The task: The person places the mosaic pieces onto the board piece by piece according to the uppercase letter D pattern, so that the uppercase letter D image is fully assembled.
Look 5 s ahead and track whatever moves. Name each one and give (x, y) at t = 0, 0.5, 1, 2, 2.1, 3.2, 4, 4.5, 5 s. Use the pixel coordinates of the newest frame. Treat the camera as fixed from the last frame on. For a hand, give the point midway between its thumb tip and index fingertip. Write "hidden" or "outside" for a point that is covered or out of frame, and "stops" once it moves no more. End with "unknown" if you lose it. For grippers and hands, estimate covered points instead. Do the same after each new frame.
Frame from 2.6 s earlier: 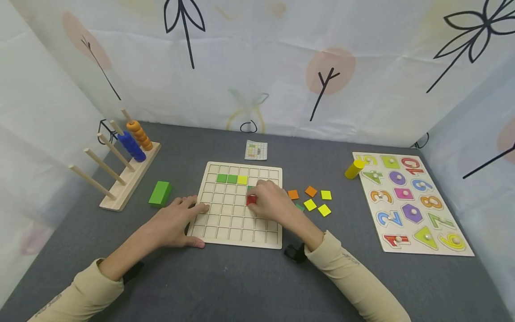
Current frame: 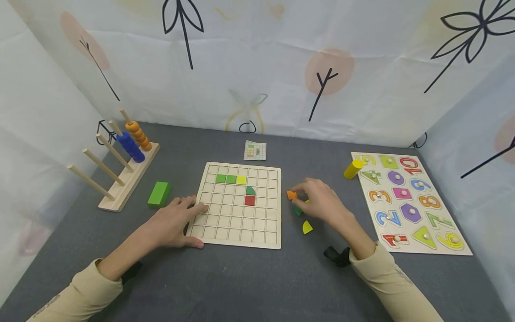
dark green quarter-circle mosaic tile: (298, 211) (298, 211) (296, 211) (292, 212) (291, 212) (259, 213) (248, 212) stops
right hand: (291, 199) (293, 209) (292, 212) (289, 215) (287, 216) (254, 218) (247, 218) (247, 214) (247, 213)

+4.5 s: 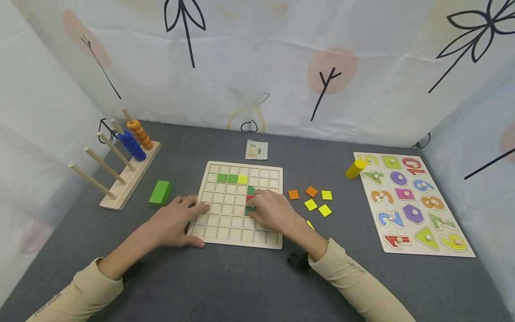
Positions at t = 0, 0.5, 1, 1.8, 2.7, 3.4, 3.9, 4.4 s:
yellow quarter-circle mosaic tile: (310, 224) (310, 224) (310, 224) (310, 224) (303, 230) (295, 233) (293, 232) (285, 228)
right hand: (248, 214) (248, 213) (254, 210) (294, 215) (295, 231) (290, 239) (288, 236) (281, 233)

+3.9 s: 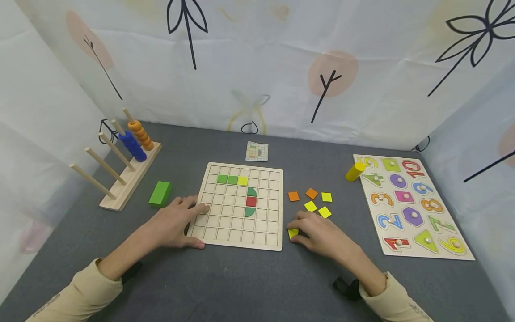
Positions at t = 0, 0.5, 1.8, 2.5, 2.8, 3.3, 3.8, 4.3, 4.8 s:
yellow quarter-circle mosaic tile: (293, 233) (285, 229) (238, 226) (236, 223) stops
right hand: (288, 238) (281, 235) (233, 233) (236, 228) (237, 227) (235, 227) (244, 213) (275, 194) (287, 197)

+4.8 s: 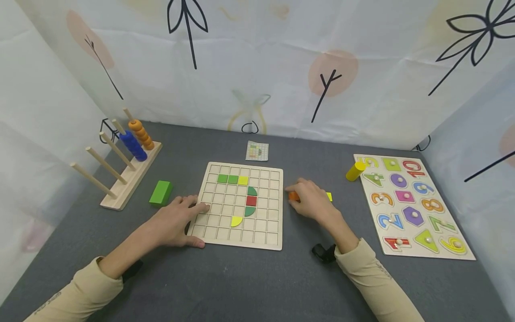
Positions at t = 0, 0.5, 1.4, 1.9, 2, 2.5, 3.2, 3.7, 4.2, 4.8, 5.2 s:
orange square mosaic tile: (294, 196) (293, 200) (273, 201) (239, 212) (233, 216) (224, 221) stops
right hand: (287, 197) (290, 200) (268, 204) (234, 216) (229, 219) (221, 223) (226, 223) (227, 218) (251, 201) (291, 192) (308, 194)

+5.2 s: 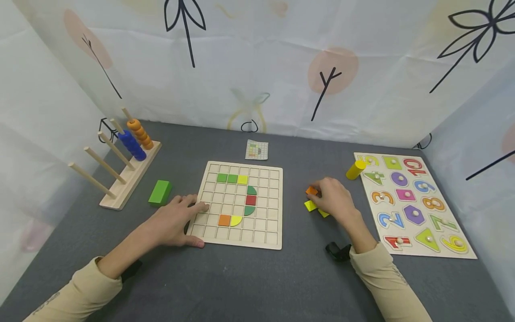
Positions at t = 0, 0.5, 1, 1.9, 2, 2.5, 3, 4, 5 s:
orange square mosaic tile: (311, 191) (301, 192) (293, 195) (256, 203) (250, 204) (220, 216) (212, 219) stops
right hand: (308, 193) (298, 194) (291, 198) (254, 206) (247, 207) (219, 220) (214, 225) (214, 219) (275, 200)

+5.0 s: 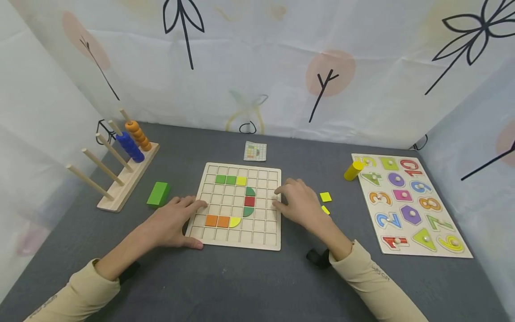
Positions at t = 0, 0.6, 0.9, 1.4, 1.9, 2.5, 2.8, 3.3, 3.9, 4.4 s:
yellow square mosaic tile: (309, 206) (309, 206) (309, 205) (308, 206) (299, 207) (298, 208) (294, 207) (265, 207) (222, 212) (213, 210)
right hand: (274, 200) (302, 198) (306, 204) (303, 208) (294, 209) (292, 211) (287, 210) (257, 211) (215, 215) (207, 215)

